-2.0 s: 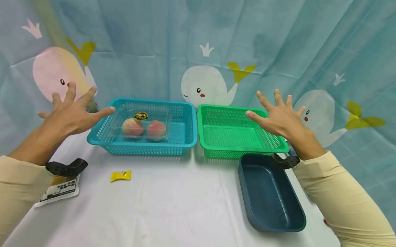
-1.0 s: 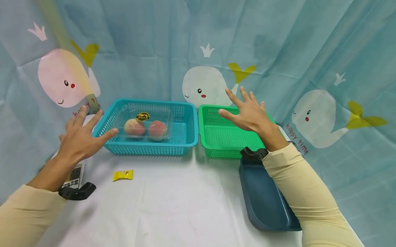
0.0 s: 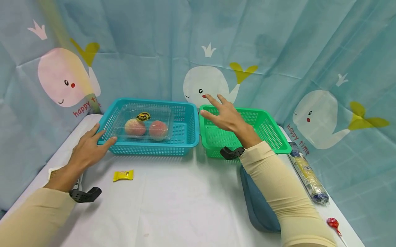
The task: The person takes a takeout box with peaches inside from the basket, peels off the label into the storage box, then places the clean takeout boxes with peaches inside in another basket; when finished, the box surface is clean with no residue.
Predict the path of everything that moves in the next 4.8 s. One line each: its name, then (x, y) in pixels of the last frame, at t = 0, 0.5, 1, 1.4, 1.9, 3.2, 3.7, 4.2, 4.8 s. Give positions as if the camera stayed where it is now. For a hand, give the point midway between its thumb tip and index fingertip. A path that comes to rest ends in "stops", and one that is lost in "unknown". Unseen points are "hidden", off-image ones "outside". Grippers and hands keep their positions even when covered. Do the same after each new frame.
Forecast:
clear plastic takeout box with two peaches: (144, 124) (144, 124) (144, 124) (144, 124) (144, 124) (147, 119) (156, 116) (172, 127) (187, 156)
round black and gold label sticker: (144, 116) (144, 116) (144, 116) (144, 116) (144, 116) (149, 109) (157, 106) (174, 116) (188, 147)
right hand: (200, 102) (187, 102) (174, 107) (168, 108) (161, 113) (168, 111) (180, 108) (202, 118) (220, 147)

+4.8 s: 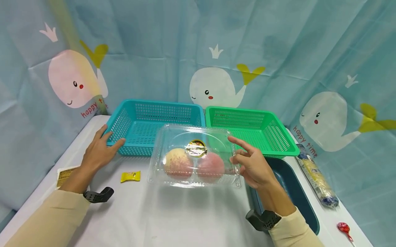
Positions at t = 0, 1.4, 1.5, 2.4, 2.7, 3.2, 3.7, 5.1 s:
clear plastic takeout box with two peaches: (194, 158) (199, 185) stops
round black and gold label sticker: (196, 148) (199, 177) stops
right hand: (228, 149) (226, 177) (227, 177) (228, 175) (228, 175) (228, 175) (228, 176) (234, 157)

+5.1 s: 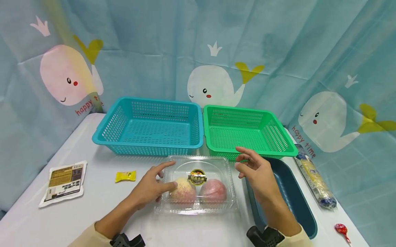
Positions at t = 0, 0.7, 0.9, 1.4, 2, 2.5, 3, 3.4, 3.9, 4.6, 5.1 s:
round black and gold label sticker: (197, 177) (197, 177) (197, 177) (197, 178) (201, 170) (218, 172) (245, 176) (262, 182) (266, 186) (263, 192) (262, 191)
right hand: (232, 157) (201, 164) (197, 168) (195, 174) (201, 166) (215, 166) (243, 170) (260, 177) (264, 181) (261, 187) (259, 185)

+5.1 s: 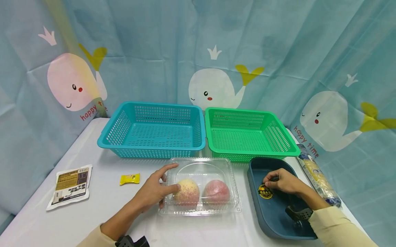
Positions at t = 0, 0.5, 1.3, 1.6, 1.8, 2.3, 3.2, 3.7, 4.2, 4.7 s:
clear plastic takeout box with two peaches: (200, 187) (200, 187) (200, 187) (200, 187) (200, 187) (200, 187) (200, 182) (221, 153) (244, 136) (252, 131)
left hand: (174, 177) (174, 178) (175, 178) (175, 177) (175, 177) (174, 177) (163, 177) (183, 146) (214, 127) (229, 120)
right hand: (262, 186) (266, 175) (280, 145) (283, 143) (285, 144) (285, 147) stops

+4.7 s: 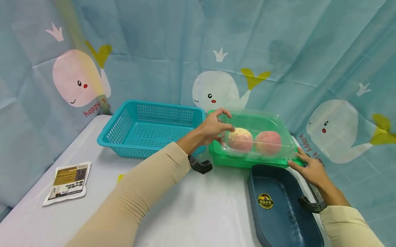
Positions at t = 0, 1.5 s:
clear plastic takeout box with two peaches: (254, 137) (257, 144)
left hand: (230, 124) (235, 132)

